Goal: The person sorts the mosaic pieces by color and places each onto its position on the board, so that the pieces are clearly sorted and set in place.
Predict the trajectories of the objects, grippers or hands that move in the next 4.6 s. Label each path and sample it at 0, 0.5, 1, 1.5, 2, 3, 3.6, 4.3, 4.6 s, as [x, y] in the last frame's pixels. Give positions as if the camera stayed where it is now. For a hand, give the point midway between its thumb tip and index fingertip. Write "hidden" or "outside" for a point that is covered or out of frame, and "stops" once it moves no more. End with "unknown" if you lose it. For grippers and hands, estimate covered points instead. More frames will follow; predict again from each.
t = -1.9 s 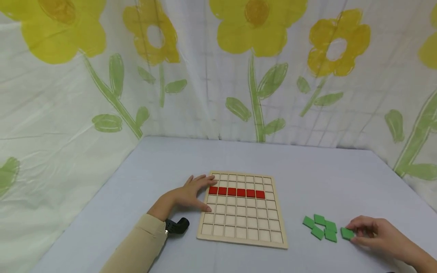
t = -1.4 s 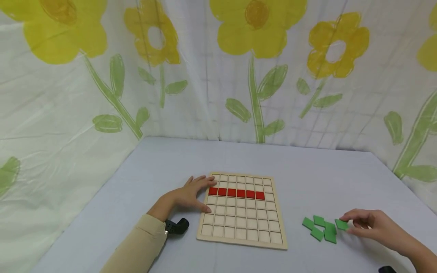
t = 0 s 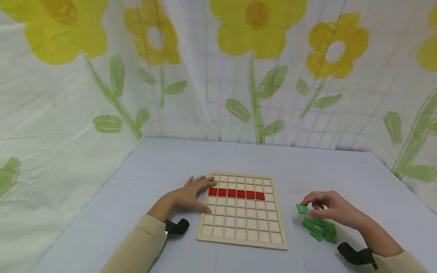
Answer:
green square mosaic tile: [302, 209] [284, 208] [272, 203] [260, 198] [247, 194] [218, 188] [210, 192] [211, 197] [211, 198]
right hand: [303, 210] [283, 208] [271, 204] [258, 199] [246, 196] [216, 189] [208, 193] [208, 198] [209, 200]

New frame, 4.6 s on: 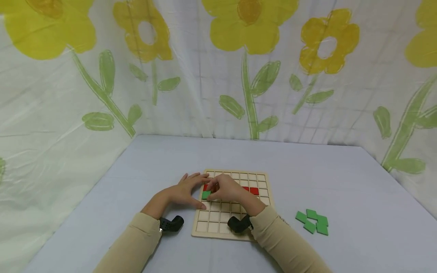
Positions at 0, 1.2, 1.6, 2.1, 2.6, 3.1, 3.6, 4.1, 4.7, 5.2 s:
right hand: [204, 197] [210, 192] [224, 187] [245, 189] [263, 194] [278, 203] [293, 207] [306, 216] [316, 225] [318, 227]

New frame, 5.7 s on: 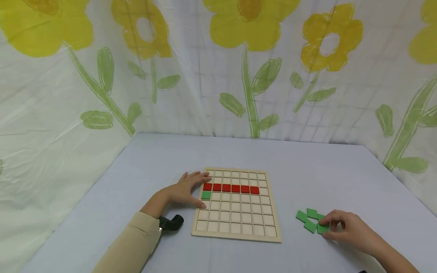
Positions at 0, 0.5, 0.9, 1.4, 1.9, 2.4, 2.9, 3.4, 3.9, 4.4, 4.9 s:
green square mosaic tile: [322, 229] [323, 230] [324, 231] [325, 229] [316, 222] [298, 212] [273, 204] [258, 198] [238, 191] [223, 187] [215, 185]
right hand: [318, 231] [322, 232] [324, 234] [325, 231] [315, 222] [297, 214] [272, 205] [256, 199] [237, 191] [222, 188] [212, 187]

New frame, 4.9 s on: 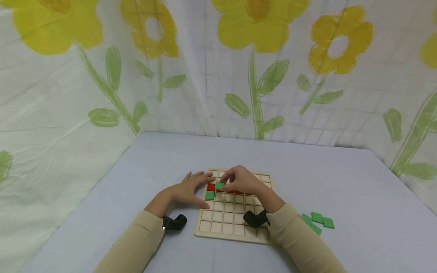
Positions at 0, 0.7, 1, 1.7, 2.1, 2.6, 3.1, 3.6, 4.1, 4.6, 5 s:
green square mosaic tile: [219, 186] [219, 194] stops
right hand: [216, 187] [216, 196] [217, 197] [217, 197] [231, 187] [245, 187] [267, 197] [287, 203] [308, 208] [318, 210] [321, 212]

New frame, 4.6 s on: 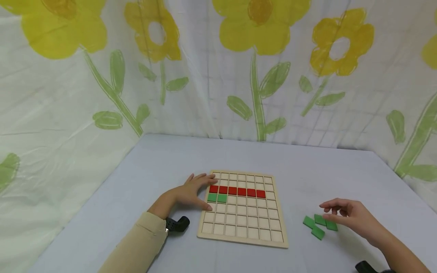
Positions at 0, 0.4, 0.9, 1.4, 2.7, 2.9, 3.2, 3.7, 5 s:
green square mosaic tile: [331, 226] [331, 226] [331, 226] [331, 225] [333, 221] [332, 219] [330, 215] [317, 206] [279, 195]
right hand: [320, 212] [323, 214] [327, 215] [329, 220] [332, 221] [331, 219] [328, 215] [316, 207] [276, 196]

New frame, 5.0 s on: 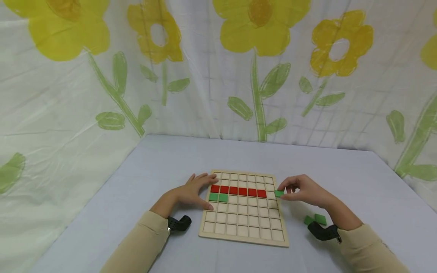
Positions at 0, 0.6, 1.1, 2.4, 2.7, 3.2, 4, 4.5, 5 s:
green square mosaic tile: [279, 194] [260, 193] [246, 192] [232, 197] stops
right hand: [276, 195] [257, 195] [243, 194] [229, 199] [229, 200] [230, 200] [230, 200] [231, 196] [245, 196]

